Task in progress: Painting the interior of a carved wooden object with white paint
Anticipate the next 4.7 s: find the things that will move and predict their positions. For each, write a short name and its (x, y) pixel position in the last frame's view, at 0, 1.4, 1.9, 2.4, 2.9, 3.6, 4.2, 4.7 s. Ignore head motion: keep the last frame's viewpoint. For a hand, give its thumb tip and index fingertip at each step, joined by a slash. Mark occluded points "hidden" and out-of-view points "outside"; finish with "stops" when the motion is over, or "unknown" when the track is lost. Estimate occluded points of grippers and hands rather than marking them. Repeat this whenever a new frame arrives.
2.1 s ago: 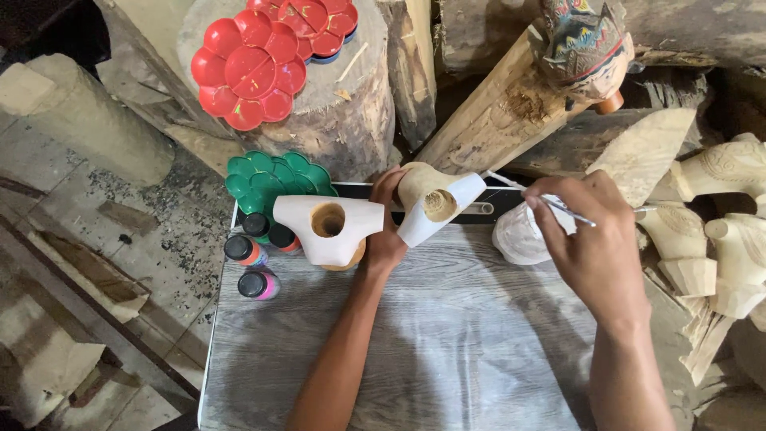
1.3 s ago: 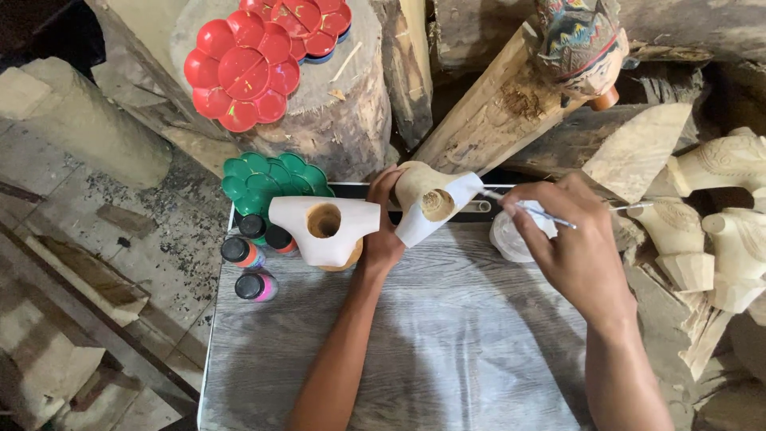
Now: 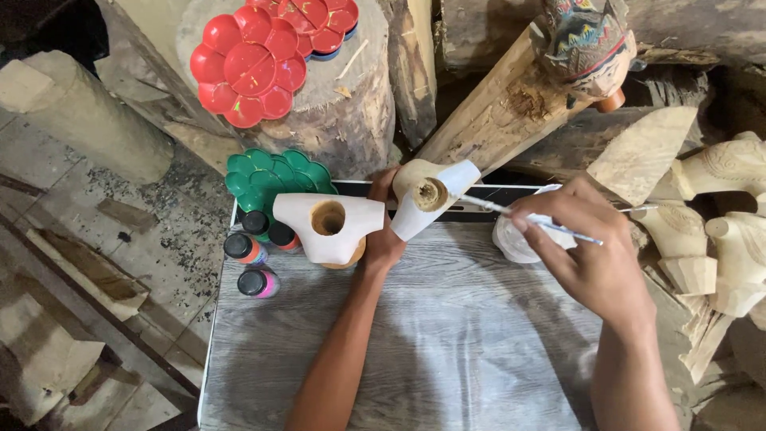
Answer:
thin paintbrush: (528, 218) (528, 213) (512, 227) (515, 227) (529, 221) (502, 237) (519, 218) (533, 215)
left hand: (417, 199)/(401, 169) (432, 214)/(403, 169) (427, 208)/(401, 171) stops
right hand: (514, 223)/(513, 214) (515, 214)/(512, 211) (505, 235)/(499, 226) (508, 234)/(507, 230) (520, 223)/(514, 218) (497, 244)/(490, 242) (513, 222)/(508, 214) (521, 221)/(518, 208)

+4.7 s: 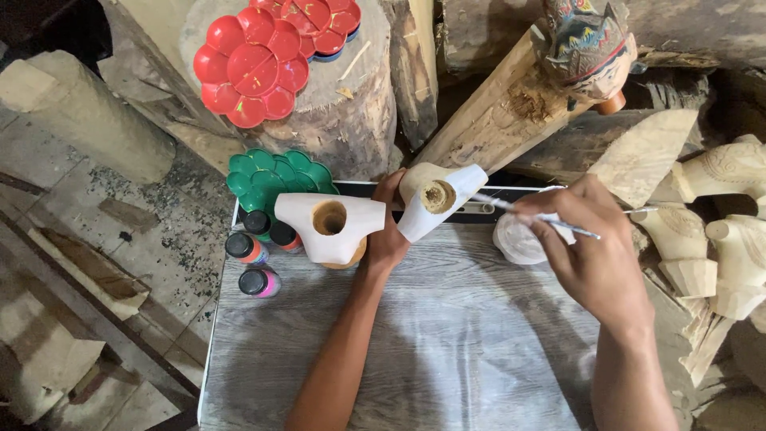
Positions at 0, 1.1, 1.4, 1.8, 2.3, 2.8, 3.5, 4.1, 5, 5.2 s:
thin paintbrush: (534, 215) (545, 195) (541, 196) (542, 197) (540, 198) (548, 207) (555, 191) (538, 214) (541, 213) (547, 197)
right hand: (521, 221)/(518, 209) (535, 197)/(537, 190) (529, 197)/(529, 191) (529, 199)/(533, 193) (530, 199)/(529, 193) (528, 208)/(524, 202) (546, 192)/(546, 187) (519, 216)/(516, 208) (527, 216)/(523, 205) (536, 201)/(534, 192)

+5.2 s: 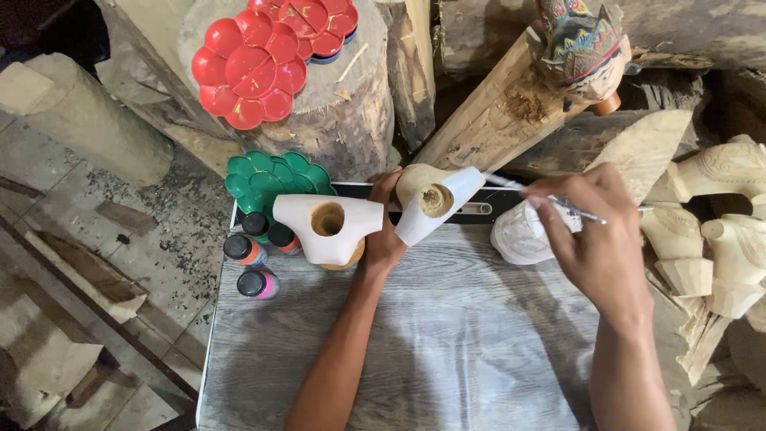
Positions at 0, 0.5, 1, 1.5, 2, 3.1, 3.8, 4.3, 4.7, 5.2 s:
thin paintbrush: (543, 198) (546, 195) (548, 196) (554, 207) (549, 213) (544, 197) (545, 207) (547, 195) (549, 200) (549, 201)
left hand: (421, 205)/(403, 172) (429, 210)/(409, 174) (429, 210)/(411, 174) (425, 208)/(407, 175) (425, 208)/(407, 174) (433, 214)/(413, 176) (435, 217)/(416, 178) (436, 219)/(415, 178) (433, 215)/(413, 177) (429, 212)/(409, 175)
right hand: (533, 201)/(530, 192) (535, 197)/(538, 190) (538, 196)/(543, 188) (538, 209)/(534, 202) (537, 216)/(529, 204) (534, 199)/(538, 192) (526, 208)/(525, 205) (539, 198)/(537, 192) (532, 203)/(531, 196) (534, 204)/(532, 200)

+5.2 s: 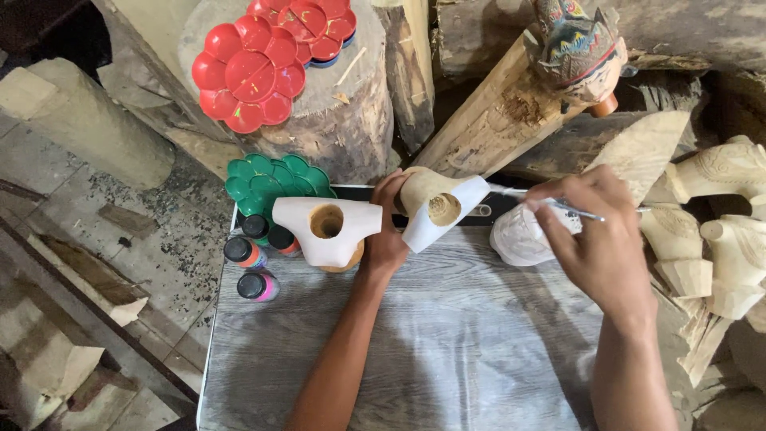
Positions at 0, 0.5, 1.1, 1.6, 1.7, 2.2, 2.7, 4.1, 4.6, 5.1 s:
thin paintbrush: (546, 202) (544, 199) (541, 215) (531, 217) (536, 208) (542, 195) (546, 194) (540, 213) (533, 214) (542, 208)
right hand: (531, 205)/(529, 201) (533, 203)/(537, 193) (526, 220)/(521, 210) (515, 223)/(512, 211) (520, 212)/(517, 203) (534, 197)/(537, 192) (532, 194)/(536, 193) (517, 214)/(514, 206) (511, 217)/(510, 213) (524, 213)/(519, 205)

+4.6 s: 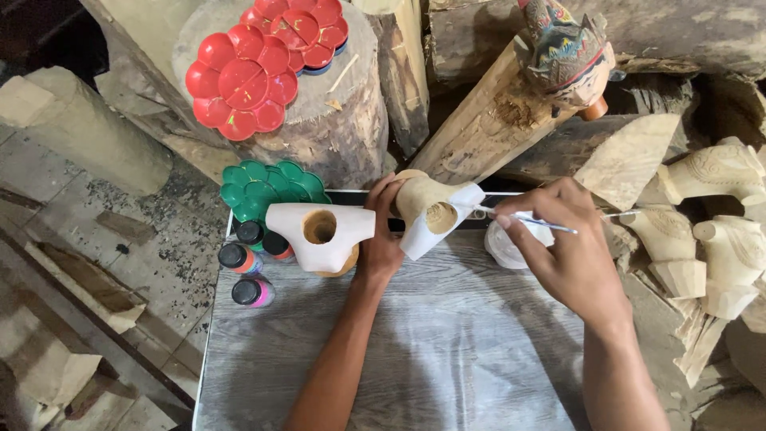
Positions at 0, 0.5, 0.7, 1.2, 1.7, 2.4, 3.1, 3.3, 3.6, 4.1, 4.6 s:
thin paintbrush: (522, 218) (531, 212) (541, 200) (539, 209) (524, 215) (542, 197) (528, 204) (536, 204) (532, 196) (529, 205) (523, 210)
right hand: (500, 221)/(500, 217) (513, 217)/(509, 209) (529, 201)/(528, 196) (521, 216)/(518, 205) (511, 220)/(508, 211) (532, 200)/(529, 196) (513, 210)/(512, 200) (519, 209)/(519, 200) (522, 197)/(527, 194) (510, 205)/(507, 201) (508, 215)/(502, 210)

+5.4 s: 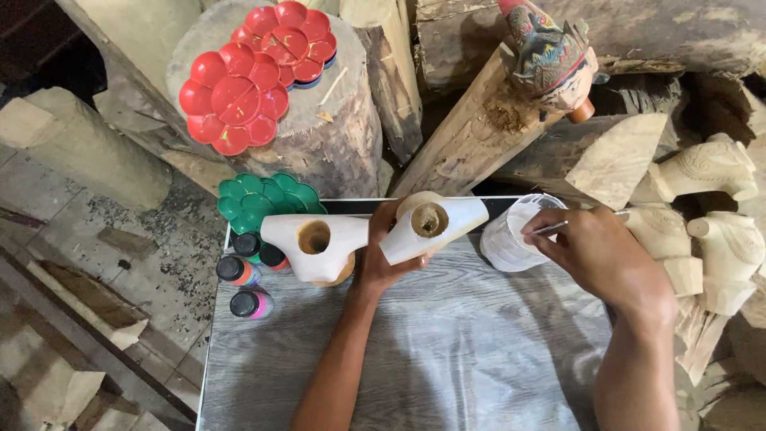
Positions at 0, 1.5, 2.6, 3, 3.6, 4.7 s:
partly painted wooden puppet torso: (430, 226) (437, 216) stops
thin paintbrush: (546, 229) (533, 280) (516, 279) (535, 268) (531, 263) (547, 247)
left hand: (428, 258)/(412, 204) (436, 246)/(411, 203) (438, 251)/(412, 199) (437, 245)/(412, 203) stops
right hand: (530, 240)/(528, 238) (526, 280)/(533, 276) (507, 283)/(505, 274) (525, 269)/(521, 263) (519, 261)/(515, 258) (531, 243)/(530, 239)

